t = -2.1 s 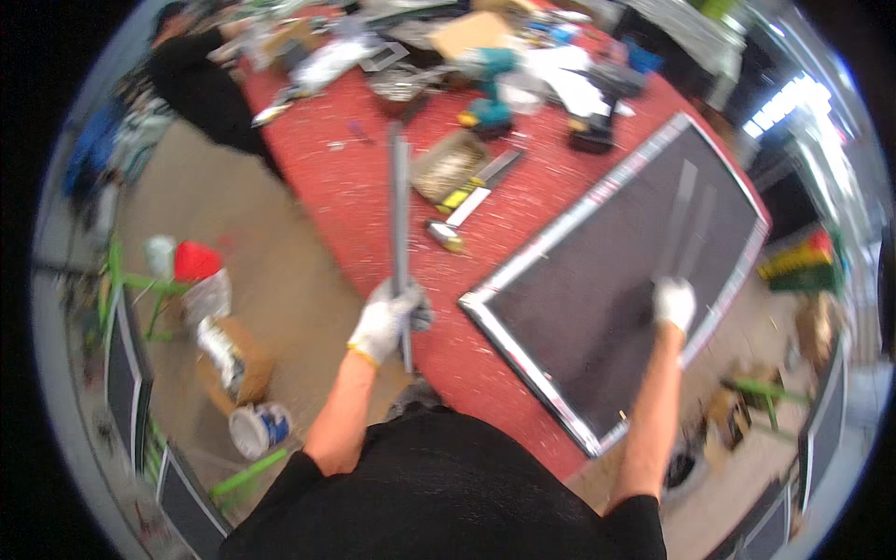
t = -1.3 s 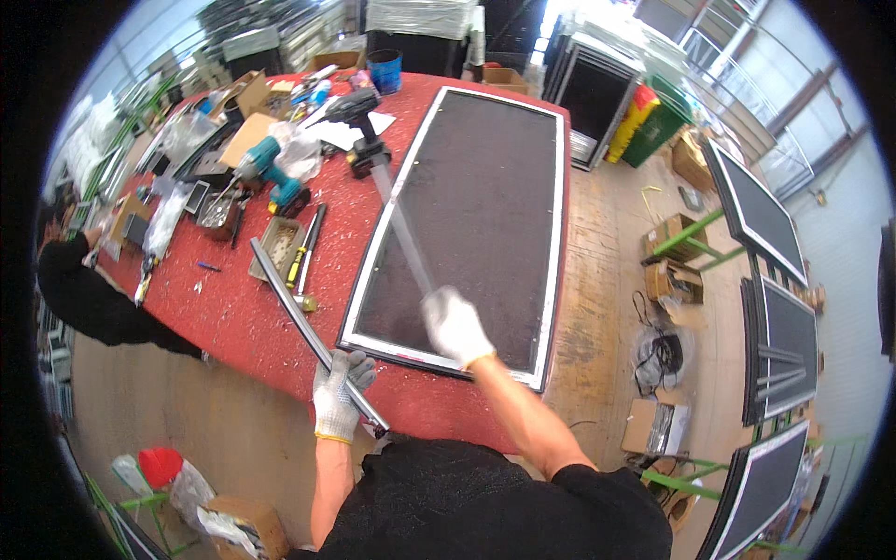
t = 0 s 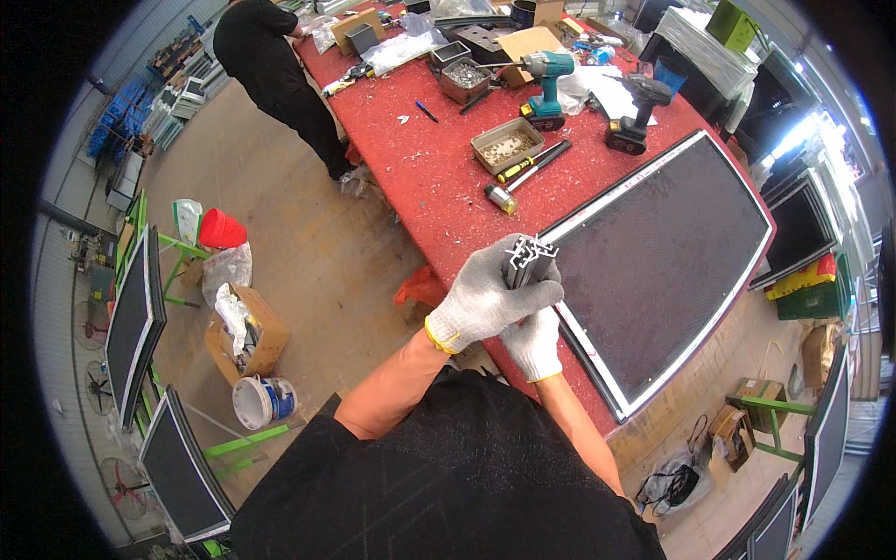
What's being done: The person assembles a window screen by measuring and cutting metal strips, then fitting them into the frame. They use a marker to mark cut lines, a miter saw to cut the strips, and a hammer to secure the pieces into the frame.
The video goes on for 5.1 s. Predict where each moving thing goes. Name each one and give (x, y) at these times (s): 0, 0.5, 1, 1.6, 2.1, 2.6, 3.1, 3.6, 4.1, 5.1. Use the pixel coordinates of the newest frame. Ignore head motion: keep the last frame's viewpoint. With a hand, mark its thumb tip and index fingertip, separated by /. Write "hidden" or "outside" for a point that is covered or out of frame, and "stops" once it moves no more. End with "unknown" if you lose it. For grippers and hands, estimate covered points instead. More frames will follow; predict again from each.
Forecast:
bundle of grey metal strips: (526, 269) (519, 269) (474, 231) (449, 232) (425, 206) (440, 199) stops
grey metal strip: hidden hidden hidden (476, 230) (601, 320) (581, 309) (586, 318) (587, 319) (589, 318) (584, 306)
left hand: (550, 292)/(548, 280) (545, 294)/(541, 281) (495, 259)/(501, 267) (464, 240)/(473, 245) (437, 192)/(434, 188) (535, 272)/(544, 254) (572, 298)/(580, 293) (575, 304)/(583, 300) (585, 309)/(585, 309) (590, 320)/(595, 313)
right hand: (495, 307)/(513, 274) (500, 315)/(509, 288) (496, 302)/(494, 291) (478, 274)/(485, 278) (610, 374)/(621, 361) (596, 339)/(601, 328) (587, 322)/(590, 311) (588, 325)/(591, 314) (597, 330)/(600, 319) (602, 330)/(606, 323)

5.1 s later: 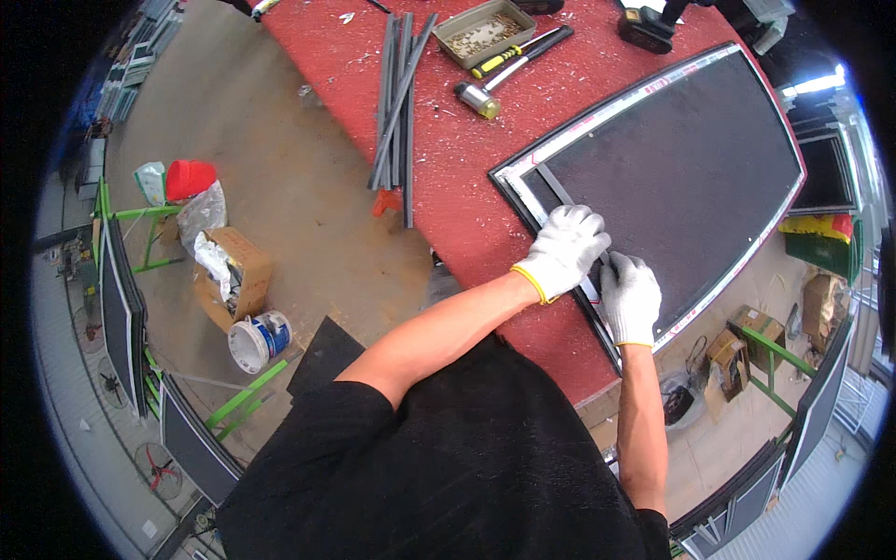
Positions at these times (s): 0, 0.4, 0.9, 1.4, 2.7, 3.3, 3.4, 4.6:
grey metal strip: (588, 234) (591, 252) (590, 252) (587, 255) (575, 264) (581, 231) (580, 232) (666, 382)
grey metal strip: hidden hidden hidden hidden hidden (402, 99) (402, 99) (410, 162)
left hand: (594, 252)/(602, 244) (582, 246)/(590, 239) (571, 235)/(589, 227) (566, 234)/(581, 228) (552, 237)/(571, 230) (451, 200)/(429, 177) (432, 193)/(405, 175) (410, 223)/(406, 199)
right hand: (609, 265)/(614, 256) (600, 266)/(601, 259) (591, 260)/(593, 253) (585, 260)/(588, 253) (570, 254)/(570, 250) (617, 295)/(622, 287) (618, 297)/(623, 289) (640, 426)/(644, 420)

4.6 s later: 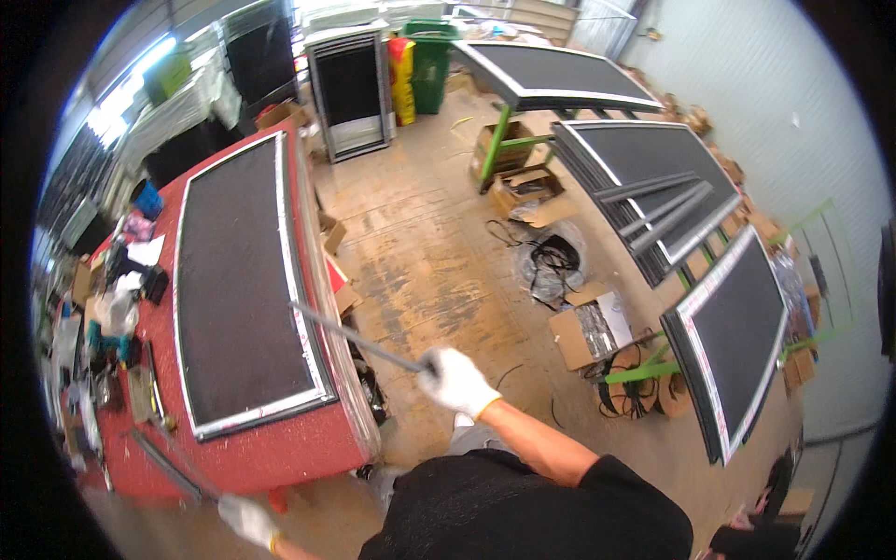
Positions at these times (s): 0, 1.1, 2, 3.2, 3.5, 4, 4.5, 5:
grey metal strip: (370, 344) (320, 159) (232, 180) (241, 177) (240, 179) (236, 180) (240, 177) (229, 190)
grey metal strip: (196, 476) (238, 287) (239, 253) (239, 253) (239, 253) (239, 253) (240, 274) (219, 193)
left hand: (236, 497)/(221, 491) (281, 304)/(289, 318) (327, 239)/(324, 258) (267, 161)/(269, 174) (267, 163)/(270, 177) (268, 163)/(270, 177) (271, 284)/(271, 298) (244, 199)/(246, 208)
right hand: (423, 374)/(426, 365) (360, 160)/(360, 156) (248, 175)/(251, 174) (237, 178)/(237, 179) (239, 179)/(239, 179) (242, 174)/(245, 175) (242, 178)/(242, 173) (244, 184)/(245, 189)

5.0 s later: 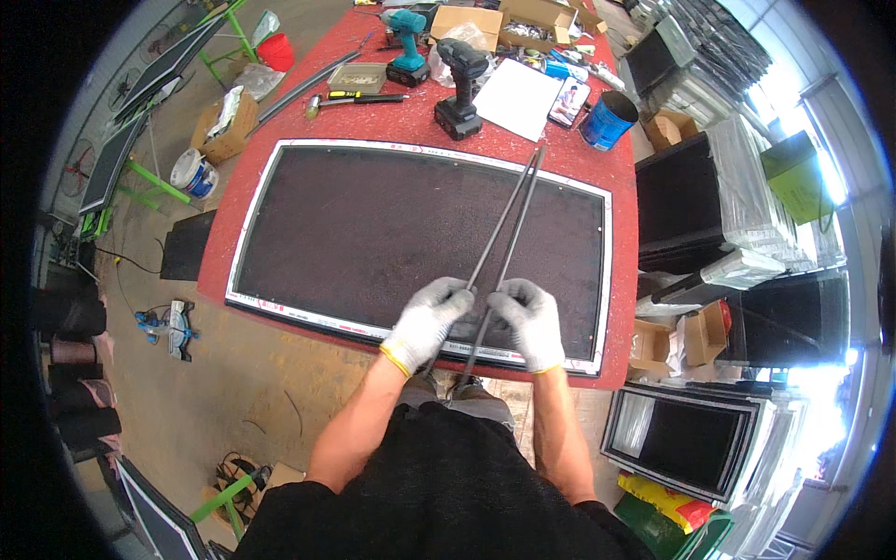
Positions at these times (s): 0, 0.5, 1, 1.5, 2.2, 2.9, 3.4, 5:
grey metal strip: (504, 269) (502, 288) (511, 318) (515, 330) (448, 322) (256, 285) (326, 225) (321, 223)
grey metal strip: (486, 253) (497, 287) (510, 317) (513, 329) (451, 320) (240, 290) (199, 265) (438, 403)
left hand: (465, 292)/(467, 288) (467, 326)/(467, 310) (467, 359)/(459, 344) (476, 371)/(467, 361) (436, 356)/(432, 354) (245, 336)/(251, 336) (201, 307)/(207, 309) (402, 395)/(408, 381)
right hand: (496, 298)/(497, 295) (476, 319)/(478, 314) (570, 272)/(571, 255) (563, 276)/(568, 257) (470, 300)/(462, 294) (270, 291)/(281, 290) (344, 223)/(359, 223) (447, 493)/(441, 490)

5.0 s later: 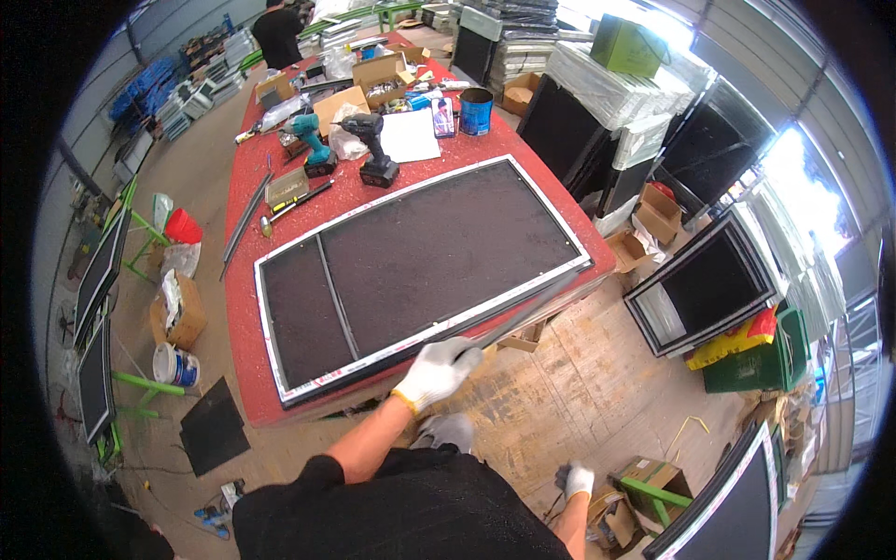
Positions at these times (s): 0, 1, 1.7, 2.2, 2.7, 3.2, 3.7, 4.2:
grey metal strip: (504, 329) (528, 230) (525, 275) (524, 264) (530, 182) (585, 178) (588, 174) (556, 190)
blue and black marker: hidden hidden hidden (467, 88) (535, 142) (554, 165) (553, 152) (519, 121)
small blue marker cap: hidden hidden hidden hidden (548, 158) (571, 183) (575, 191) hidden
left hand: (476, 351)/(473, 348) (550, 254)/(549, 262) (558, 264)/(564, 273) (549, 250)/(552, 267) (559, 186)/(549, 196) (582, 189)/(579, 193) (582, 187)/(577, 194) (538, 187)/(545, 197)
right hand: (568, 460)/(561, 462) (577, 132)/(571, 127) (437, 127)/(428, 129) (477, 91)/(479, 96) (548, 153)/(542, 157) (564, 173)/(562, 179) (556, 157)/(556, 161) (517, 134)/(502, 133)

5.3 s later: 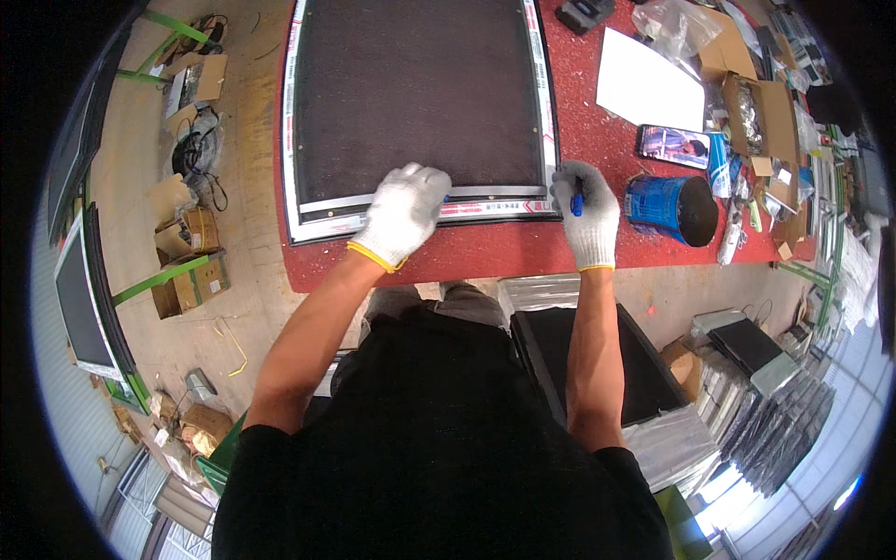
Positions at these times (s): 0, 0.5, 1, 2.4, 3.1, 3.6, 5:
grey metal strip: (423, 195) (424, 196) (435, 200) (446, 203) (446, 205) (447, 205) (437, 195)
blue and black marker: (577, 197) (623, 213) (590, 173) (593, 204) (593, 204) (593, 202) (606, 244)
small blue marker cap: hidden (437, 200) (422, 218) (411, 219) (410, 221) (409, 222) (420, 202)
left hand: (432, 196)/(438, 190) (427, 198)/(432, 189) (423, 210)/(425, 203) (418, 207)/(416, 208) (422, 210)/(419, 211) (422, 211)/(419, 210) (421, 202)/(428, 192)
right hand: (564, 184)/(567, 168) (606, 193)/(594, 180) (570, 176)/(563, 170) (567, 204)/(569, 192) (560, 208)/(569, 197) (564, 207)/(570, 194) (581, 233)/(581, 225)

